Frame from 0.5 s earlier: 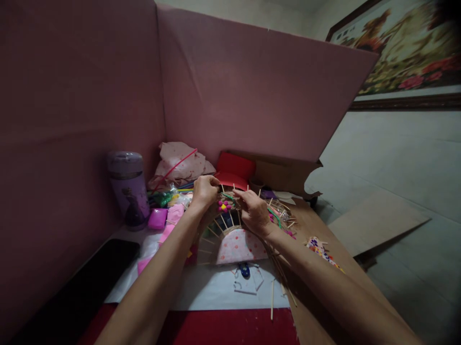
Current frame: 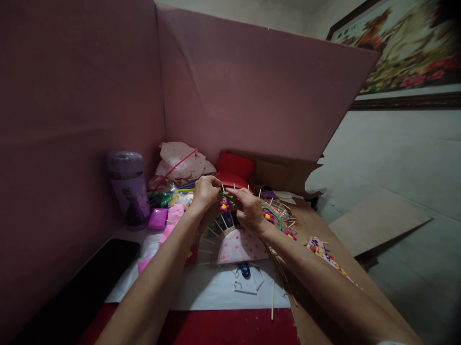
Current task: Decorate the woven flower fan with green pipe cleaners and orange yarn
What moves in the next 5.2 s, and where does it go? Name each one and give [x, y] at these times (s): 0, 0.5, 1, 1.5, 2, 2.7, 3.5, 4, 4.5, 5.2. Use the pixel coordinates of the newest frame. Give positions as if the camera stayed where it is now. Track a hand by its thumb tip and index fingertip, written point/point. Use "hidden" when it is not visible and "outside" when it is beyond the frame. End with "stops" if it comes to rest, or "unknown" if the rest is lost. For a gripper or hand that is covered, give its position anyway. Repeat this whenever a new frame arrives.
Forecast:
right hand: [235, 201]/[225, 188] [232, 201]/[221, 189] [227, 195]/[219, 186] [230, 195]/[222, 184] [231, 195]/[224, 194] [232, 191]/[225, 191] [228, 194]/[222, 194] stops

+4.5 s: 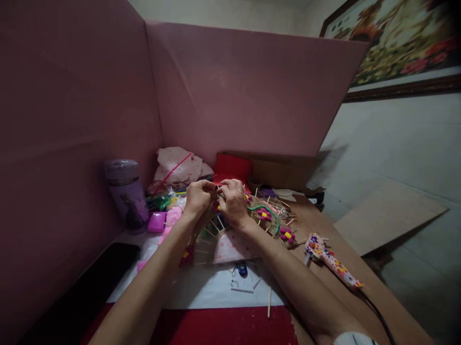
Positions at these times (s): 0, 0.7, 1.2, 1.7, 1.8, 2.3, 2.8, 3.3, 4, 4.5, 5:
left hand: [213, 192]/[216, 188] [212, 192]/[216, 188] [212, 194]/[217, 190] [210, 195]/[217, 191] [211, 195]/[217, 191] [211, 195]/[217, 192] [212, 196]/[217, 193] [203, 185]/[207, 180] [208, 195]/[215, 191] stops

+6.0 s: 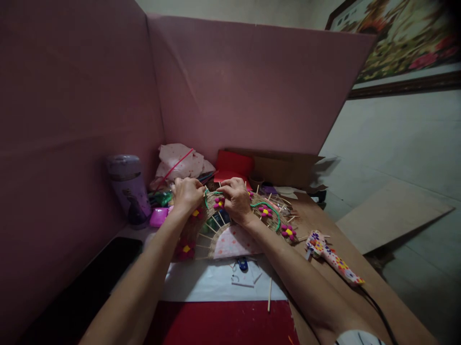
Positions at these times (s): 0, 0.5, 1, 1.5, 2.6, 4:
left hand: [205, 187]/[204, 188] [212, 192]/[211, 193] [212, 194]/[212, 194] [207, 192]/[211, 191] [205, 191]/[209, 189] [191, 207]/[197, 207]
right hand: [223, 193]/[215, 191] [222, 193]/[215, 193] [221, 195]/[213, 194] [221, 196]/[212, 193] [221, 196]/[212, 191] [215, 204]/[206, 201]

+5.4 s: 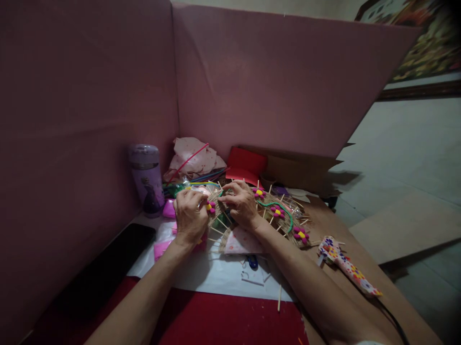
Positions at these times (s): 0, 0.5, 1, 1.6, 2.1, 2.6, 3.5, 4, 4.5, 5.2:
thin green strand: [225, 191] [224, 191] [225, 189] [226, 190] [229, 189] [229, 189] [230, 189] [230, 189] [229, 190] [235, 190]
left hand: [204, 200]/[210, 199] [204, 200]/[210, 199] [204, 199]/[209, 199] [204, 200]/[210, 200] [204, 200]/[210, 200] [205, 200]/[210, 200] [206, 201]/[210, 200] [206, 201]/[211, 200] [204, 199]/[209, 195] [224, 196]/[233, 191]
right hand: [227, 201]/[217, 200] [229, 201]/[219, 203] [233, 199]/[222, 201] [234, 196]/[227, 184] [243, 191]/[235, 179] [245, 181]/[247, 175] [266, 174]/[273, 161] [283, 166]/[313, 142] [399, 140]/outside [281, 259]/[274, 256]

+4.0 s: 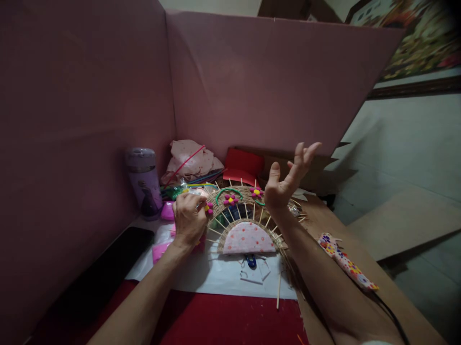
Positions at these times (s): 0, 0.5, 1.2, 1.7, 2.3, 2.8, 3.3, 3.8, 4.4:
left hand: [203, 202]/[208, 201] [202, 200]/[206, 196] [221, 197]/[230, 191] [221, 193]/[227, 187] [264, 259]/[272, 254] [253, 247]/[253, 254] [251, 244]/[253, 252] [254, 246]/[259, 249] [253, 246]/[252, 258]
right hand: [277, 165]/[304, 141] [384, 137]/outside [278, 257]/[270, 254] [278, 257]/[273, 250] [274, 255]/[269, 252] [268, 255]/[262, 246] [280, 241]/[271, 237] [270, 256]/[258, 244] [278, 239]/[276, 238]

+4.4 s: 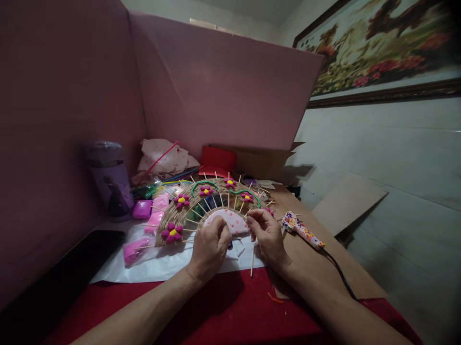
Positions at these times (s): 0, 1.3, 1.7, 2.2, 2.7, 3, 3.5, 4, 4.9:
green clay in a clear plastic packet: [145, 192] [145, 192] [145, 192] [149, 191] [185, 188] [215, 186] [229, 223] stops
left hand: [226, 226]/[226, 237] [235, 235]/[235, 247] [209, 206]/[211, 217] [163, 182]/[163, 178] unknown
right hand: [247, 217]/[247, 217] [240, 231]/[244, 245] [241, 236]/[240, 249] [233, 246]/[241, 259] [232, 246]/[242, 260] [243, 235]/[241, 238] [242, 229]/[239, 225] [238, 231]/[237, 232] [243, 229]/[238, 231]

